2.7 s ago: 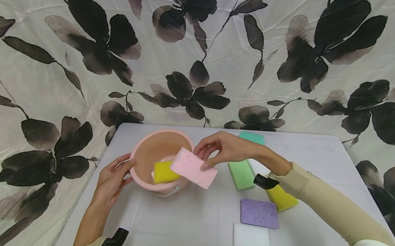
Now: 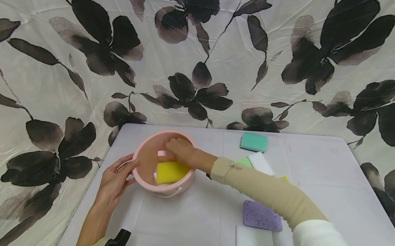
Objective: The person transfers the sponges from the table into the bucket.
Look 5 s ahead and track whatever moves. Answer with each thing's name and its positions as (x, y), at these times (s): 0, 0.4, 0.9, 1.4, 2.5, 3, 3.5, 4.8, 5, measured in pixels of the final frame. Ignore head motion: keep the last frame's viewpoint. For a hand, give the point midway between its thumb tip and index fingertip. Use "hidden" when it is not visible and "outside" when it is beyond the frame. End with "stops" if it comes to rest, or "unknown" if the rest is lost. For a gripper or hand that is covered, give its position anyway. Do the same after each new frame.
pink sponge: (164, 154) (168, 157) (172, 156) stops
light green sponge: (244, 163) (244, 163) (244, 163) (244, 163) (244, 163) (244, 163) (244, 163) (247, 178) (249, 177)
right hand: (160, 150) (164, 154) (165, 151) (175, 147) (206, 147) (217, 153) (224, 158) (232, 166) (236, 165)

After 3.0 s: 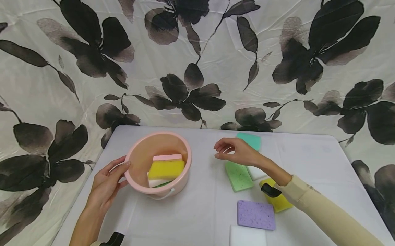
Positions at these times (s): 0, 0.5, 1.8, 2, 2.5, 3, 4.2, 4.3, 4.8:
light green sponge: (239, 176) (239, 176) (238, 177) (239, 177) (232, 174) (224, 170) (186, 152) (181, 150) (167, 147)
right hand: (210, 153) (218, 159) (226, 166) (230, 165) (231, 162) (229, 156) (196, 137) (192, 137) (178, 137)

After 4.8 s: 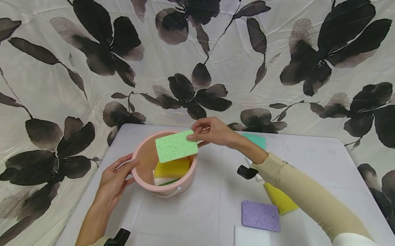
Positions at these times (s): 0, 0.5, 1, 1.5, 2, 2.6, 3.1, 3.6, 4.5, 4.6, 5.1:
light green sponge: (177, 146) (169, 150) (165, 157) (167, 160) stops
right hand: (185, 136) (176, 140) (168, 146) (168, 150) (165, 149) (182, 140) (199, 137) (218, 138) (244, 146) (246, 148) (255, 155)

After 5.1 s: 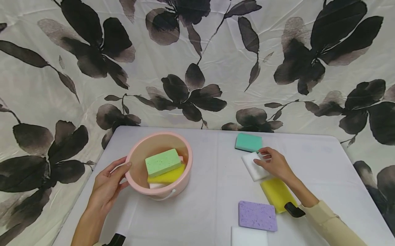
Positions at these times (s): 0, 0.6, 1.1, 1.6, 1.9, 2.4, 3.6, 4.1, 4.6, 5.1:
small white sponge: (255, 166) (253, 167) (251, 166) (246, 159) (242, 155) (230, 147) (183, 146) (165, 152) (164, 163) (162, 174)
right hand: (251, 155) (250, 161) (249, 158) (245, 151) (241, 147) (231, 140) (184, 136) (165, 143) (158, 155) (156, 166)

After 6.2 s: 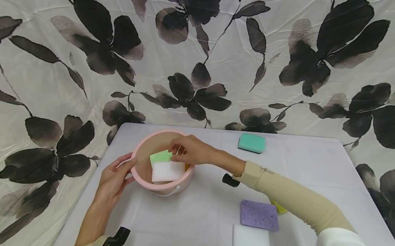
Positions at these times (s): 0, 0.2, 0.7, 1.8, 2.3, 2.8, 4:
right hand: (166, 156) (169, 155) (187, 153) (220, 169) (230, 181) (237, 196) (245, 204)

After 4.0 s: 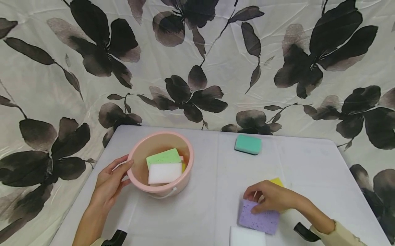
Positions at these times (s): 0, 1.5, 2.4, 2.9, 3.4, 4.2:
purple sponge: (259, 217) (237, 183) (218, 160) (201, 153) (183, 151) (166, 159)
right hand: (242, 205) (229, 166) (211, 142) (193, 137) (177, 136) (157, 145)

